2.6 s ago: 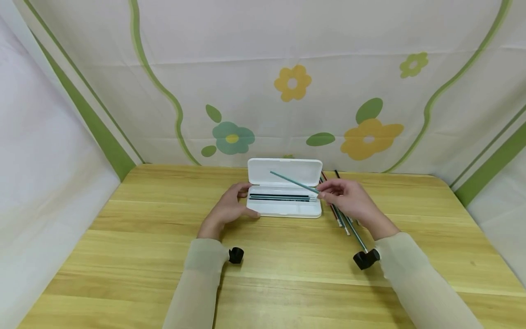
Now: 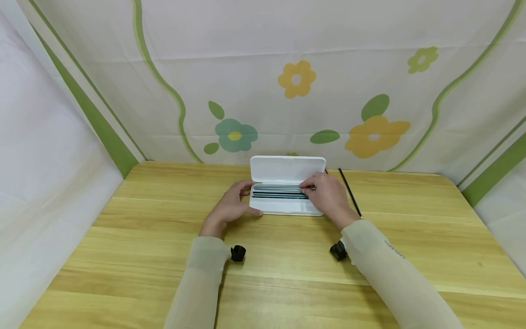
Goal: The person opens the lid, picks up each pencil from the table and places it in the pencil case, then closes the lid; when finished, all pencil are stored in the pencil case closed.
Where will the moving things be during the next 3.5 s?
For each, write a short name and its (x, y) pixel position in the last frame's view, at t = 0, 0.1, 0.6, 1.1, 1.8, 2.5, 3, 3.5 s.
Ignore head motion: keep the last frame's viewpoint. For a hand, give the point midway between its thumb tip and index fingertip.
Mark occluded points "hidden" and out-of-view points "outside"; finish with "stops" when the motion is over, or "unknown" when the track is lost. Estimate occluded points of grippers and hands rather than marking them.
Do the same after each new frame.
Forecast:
right hand: (303, 190) (303, 191) (305, 191) (304, 190) (303, 190) (312, 189) (329, 187) (346, 189)

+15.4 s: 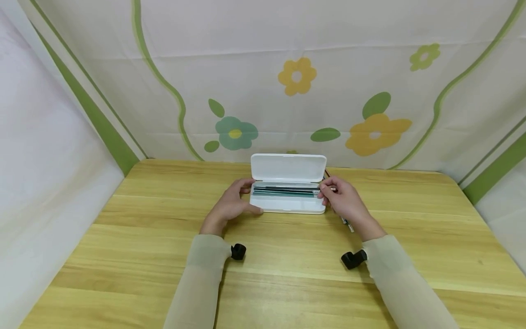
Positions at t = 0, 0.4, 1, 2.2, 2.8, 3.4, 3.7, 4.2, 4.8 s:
right hand: (321, 187) (316, 188) (308, 190) (305, 191) (307, 191) (307, 188) (312, 185) (332, 179) (355, 186)

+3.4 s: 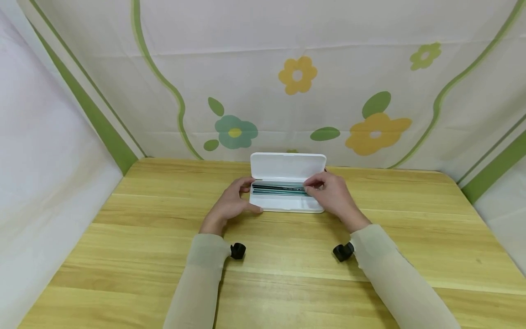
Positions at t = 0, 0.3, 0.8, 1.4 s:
right hand: (307, 187) (312, 185) (332, 179) (355, 185)

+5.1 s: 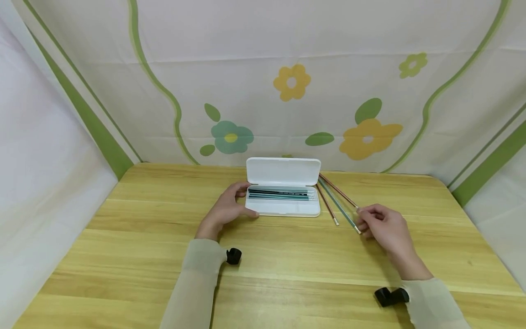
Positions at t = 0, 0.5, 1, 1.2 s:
red pencil: (339, 191) (360, 187) (377, 170) (363, 168)
right hand: (360, 212) (398, 196) (419, 187) (408, 183)

